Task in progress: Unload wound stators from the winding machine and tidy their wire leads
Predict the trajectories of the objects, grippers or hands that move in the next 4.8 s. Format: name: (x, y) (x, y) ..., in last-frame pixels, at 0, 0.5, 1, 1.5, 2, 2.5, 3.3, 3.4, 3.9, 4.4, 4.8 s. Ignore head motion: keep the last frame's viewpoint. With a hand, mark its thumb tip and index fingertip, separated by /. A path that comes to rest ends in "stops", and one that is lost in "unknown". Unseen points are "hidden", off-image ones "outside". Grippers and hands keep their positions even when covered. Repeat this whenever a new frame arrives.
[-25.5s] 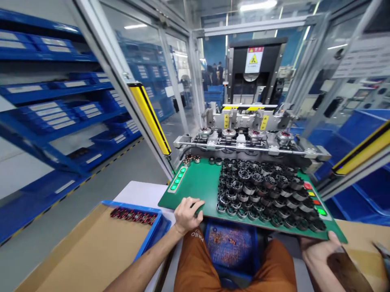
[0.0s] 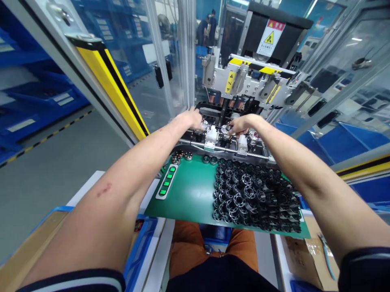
copper-wound stator: (200, 124) (188, 173) stops
copper-wound stator: (230, 127) (202, 174) (199, 177) stops
red-wound stator: (255, 135) (255, 135) (255, 135) (257, 136) (261, 128) (200, 173) (185, 177) (182, 176) stops
red-wound stator: (283, 142) (283, 142) (283, 142) (282, 141) (285, 141) (277, 202) (193, 178) (190, 176) stops
black unwound stator core: hidden hidden hidden hidden hidden hidden hidden hidden hidden (248, 191) (222, 199)
black unwound stator core: hidden hidden hidden hidden hidden hidden hidden hidden hidden (263, 196) (338, 221)
left hand: (206, 129)/(199, 120) (188, 179)/(184, 178) (227, 148)/(226, 141) (261, 142)/(255, 135) (267, 136)/(258, 131) (207, 181)/(201, 182) (184, 189)/(185, 177) (182, 187)/(183, 175) (198, 185)/(198, 171) (251, 200)/(250, 195) (225, 208)/(222, 184)
right hand: (228, 134)/(232, 133) (208, 180)/(206, 180) (268, 120)/(277, 124) (283, 151)/(281, 144) (277, 139)/(286, 139) (285, 214)/(280, 214) (193, 188)/(195, 177) (190, 186)/(193, 175) (209, 224)/(208, 212) (260, 203)/(260, 199) (328, 227)/(338, 208)

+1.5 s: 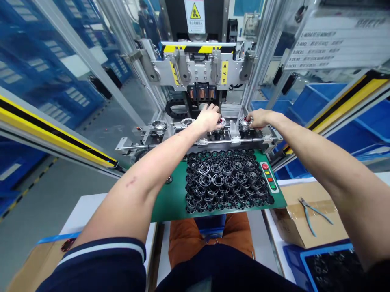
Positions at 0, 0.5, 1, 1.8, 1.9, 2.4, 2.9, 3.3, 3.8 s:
red-wound stator: (219, 122) (219, 113) (155, 175) (155, 182) (152, 181) stops
red-wound stator: (247, 120) (249, 119) (215, 187) (164, 180) (159, 179) stops
black unwound stator core: hidden hidden hidden hidden hidden hidden (204, 180) (161, 197) (161, 207)
black unwound stator core: hidden hidden hidden hidden hidden hidden (220, 181) (281, 188) (289, 198)
left hand: (222, 126)/(217, 121) (225, 119)/(218, 117) (161, 181)/(159, 183) (155, 193)/(153, 182) (152, 192)/(151, 181) (149, 188)/(145, 175) (208, 189)/(207, 183) (170, 204)/(157, 183) (167, 206)/(163, 199)
right hand: (248, 130)/(247, 123) (240, 120)/(249, 117) (216, 197)/(215, 198) (163, 190)/(164, 179) (159, 189)/(161, 177) (158, 224)/(158, 212) (218, 189)/(218, 185) (272, 197)/(282, 176) (281, 201)/(288, 194)

